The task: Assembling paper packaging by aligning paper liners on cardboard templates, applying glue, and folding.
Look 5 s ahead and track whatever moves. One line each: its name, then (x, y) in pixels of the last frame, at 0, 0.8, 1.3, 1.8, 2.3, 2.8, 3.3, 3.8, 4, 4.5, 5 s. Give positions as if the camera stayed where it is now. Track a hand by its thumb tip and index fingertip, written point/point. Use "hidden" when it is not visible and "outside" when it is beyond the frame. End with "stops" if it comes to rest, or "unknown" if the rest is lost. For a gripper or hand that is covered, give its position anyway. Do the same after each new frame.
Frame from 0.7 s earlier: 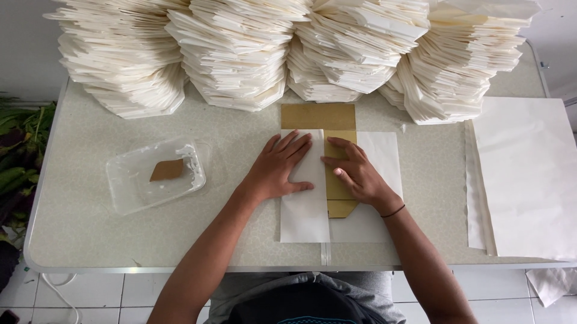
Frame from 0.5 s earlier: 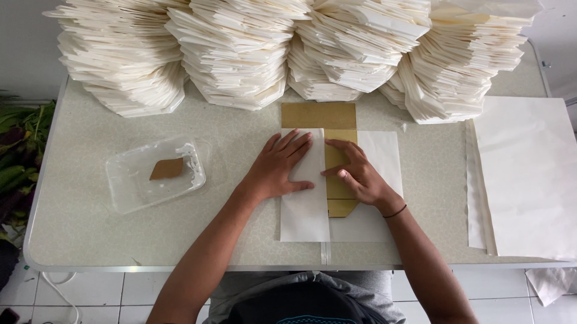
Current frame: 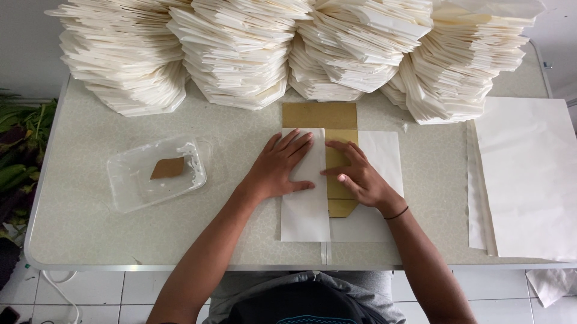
right hand: (341, 175)/(321, 175) (333, 184)/(324, 179) (336, 183)/(325, 181) (337, 186)/(327, 187) (336, 186)/(325, 183) (341, 183)/(326, 178) (334, 194)/(325, 194) (337, 189)/(324, 185) (334, 200)/(323, 202) (307, 198)/(299, 178) (185, 205)/(187, 173)

